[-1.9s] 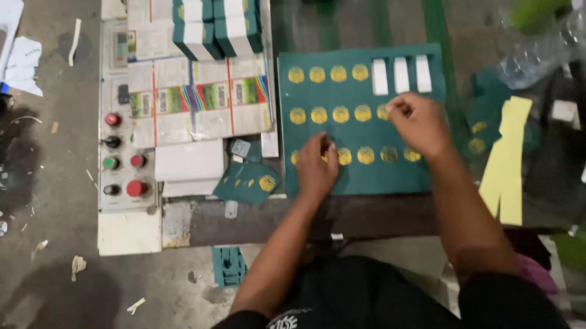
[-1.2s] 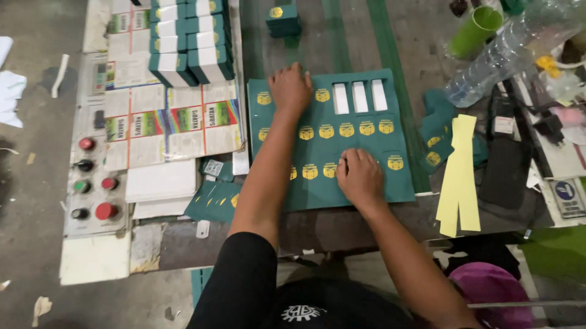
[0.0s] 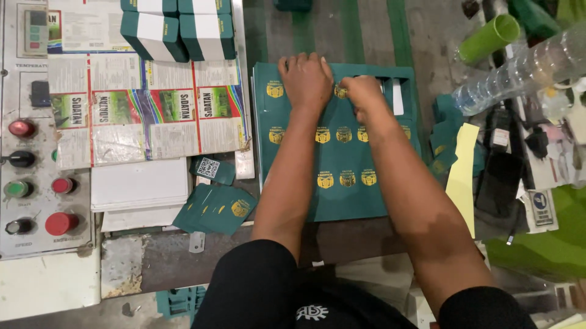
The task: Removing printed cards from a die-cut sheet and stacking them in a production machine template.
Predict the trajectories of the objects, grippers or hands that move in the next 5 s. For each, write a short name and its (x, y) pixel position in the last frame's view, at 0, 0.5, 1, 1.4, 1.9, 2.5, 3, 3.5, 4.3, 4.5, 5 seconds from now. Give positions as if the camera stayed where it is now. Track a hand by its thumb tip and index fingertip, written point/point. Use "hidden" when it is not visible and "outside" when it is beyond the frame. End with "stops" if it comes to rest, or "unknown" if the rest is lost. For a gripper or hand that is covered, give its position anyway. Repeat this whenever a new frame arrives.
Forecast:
bunch of green cards with yellow logo: (342, 97) (341, 92) (340, 92) (344, 92) (339, 92) (351, 92) (351, 93) (352, 88) (355, 90) (356, 103) (373, 119)
left hand: (322, 60)/(316, 61) (322, 53)/(316, 54) (321, 53)/(315, 54) (324, 50)/(318, 52) (330, 47)/(318, 59) (331, 46)/(321, 58) (327, 45)/(318, 58) (359, 52)/(343, 58) (347, 100)/(340, 88) (346, 107)/(346, 100) (354, 129)/(352, 109)
right hand: (341, 82)/(343, 87) (342, 76)/(345, 81) (342, 71)/(340, 79) (354, 52)/(338, 60) (368, 59)/(346, 79) (378, 54)/(344, 61) (374, 55)/(343, 64) (373, 60)/(344, 69) (353, 48)/(328, 67) (354, 52)/(328, 71) (367, 50)/(332, 73)

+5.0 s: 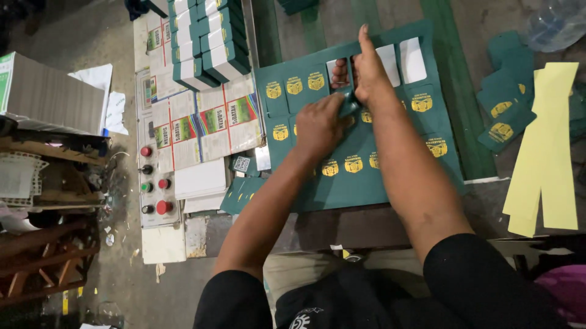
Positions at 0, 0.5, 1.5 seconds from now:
bunch of green cards with yellow logo: (346, 103) (313, 121) (335, 123)
stack of green die-cut sheets: (359, 123) (360, 114) (346, 111)
left hand: (353, 116)/(344, 96) (309, 116)/(313, 123) (329, 127)/(327, 118)
right hand: (368, 26)/(341, 62) (357, 20)/(340, 53) (348, 133)/(339, 107)

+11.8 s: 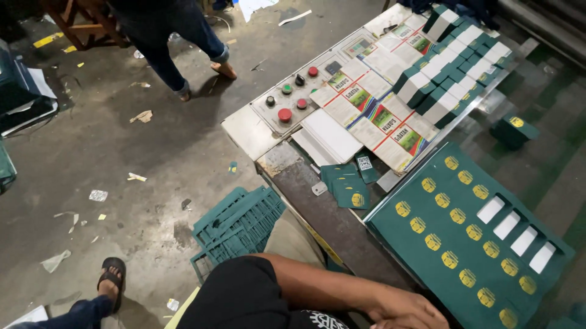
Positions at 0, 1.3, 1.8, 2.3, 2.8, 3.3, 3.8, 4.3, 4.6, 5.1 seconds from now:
bunch of green cards with yellow logo: hidden hidden hidden hidden (477, 281) (444, 270) (443, 268) (446, 266) (451, 276) (439, 284)
left hand: (440, 321)/outside (436, 319)/outside (443, 321)/outside outside (453, 243)/(464, 232) (431, 265)/(449, 250) (419, 271)/(447, 251) (419, 272)/(444, 248) (429, 270)/(447, 246) (416, 261)/(419, 256)

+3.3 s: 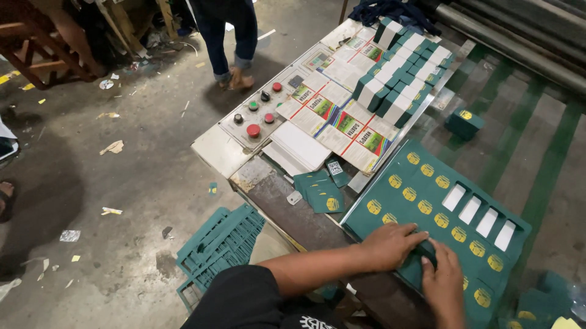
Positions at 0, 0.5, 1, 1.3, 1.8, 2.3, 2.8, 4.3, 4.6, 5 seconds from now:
bunch of green cards with yellow logo: (425, 251) (424, 251) (427, 248) (432, 256) (422, 266) (411, 278) (393, 288) (381, 294) (407, 273) (430, 254)
left hand: (412, 249)/(426, 232) (403, 257)/(424, 234) (403, 257)/(421, 231) (410, 253)/(423, 228) (397, 247)/(400, 242) (390, 259)/(395, 257) (378, 264)/(385, 269) (387, 273)/(390, 282) (384, 257)/(390, 255) (408, 251)/(420, 233)
right hand: (425, 258)/(432, 240) (429, 263)/(436, 245) (428, 262)/(441, 242) (436, 273)/(460, 255) (439, 280)/(437, 262) (441, 293)/(428, 281) (422, 298)/(416, 282) (415, 313)/(405, 300) (441, 295)/(432, 283) (439, 272)/(446, 256)

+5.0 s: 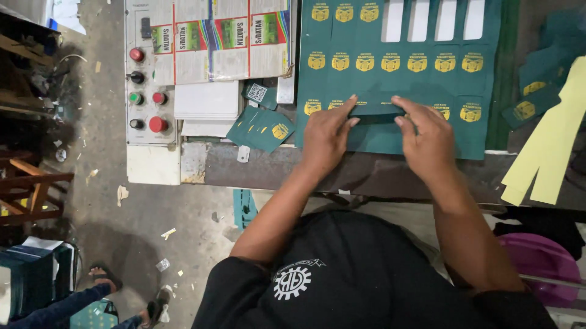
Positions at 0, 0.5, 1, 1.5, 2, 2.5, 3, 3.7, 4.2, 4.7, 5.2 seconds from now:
bunch of green cards with yellow logo: (376, 109) (377, 113) (385, 102) (386, 95) (385, 89) outside outside outside outside outside outside
left hand: (355, 122)/(353, 95) (348, 128)/(354, 102) (355, 105)/(349, 89) (355, 105)/(357, 98) (355, 101)/(352, 93) outside outside outside outside outside outside
right hand: (395, 121)/(392, 100) (399, 120)/(395, 99) (405, 103)/(413, 78) (408, 97)/(411, 77) (407, 90)/(408, 71) (408, 54)/(417, 32) (406, 55)/(410, 43) (403, 56)/(405, 48) (403, 56)/(405, 48) (400, 60)/(402, 51) (407, 50)/(409, 43)

